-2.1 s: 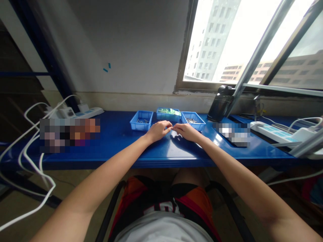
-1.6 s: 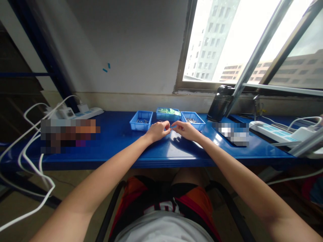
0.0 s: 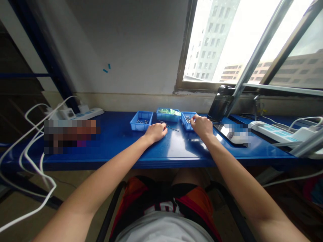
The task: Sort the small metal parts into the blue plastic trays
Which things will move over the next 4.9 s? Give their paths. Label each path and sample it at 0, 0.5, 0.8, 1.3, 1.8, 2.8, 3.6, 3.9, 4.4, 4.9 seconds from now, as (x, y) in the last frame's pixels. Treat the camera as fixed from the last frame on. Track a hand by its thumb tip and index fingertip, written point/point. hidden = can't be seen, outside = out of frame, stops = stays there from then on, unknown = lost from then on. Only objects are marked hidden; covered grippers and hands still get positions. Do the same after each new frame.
right hand: (192, 119)/(194, 121) (182, 123)/(179, 123) (176, 130)/(174, 127) (175, 130)/(173, 127) (176, 127)/(175, 127) (173, 128)/(171, 128) stops

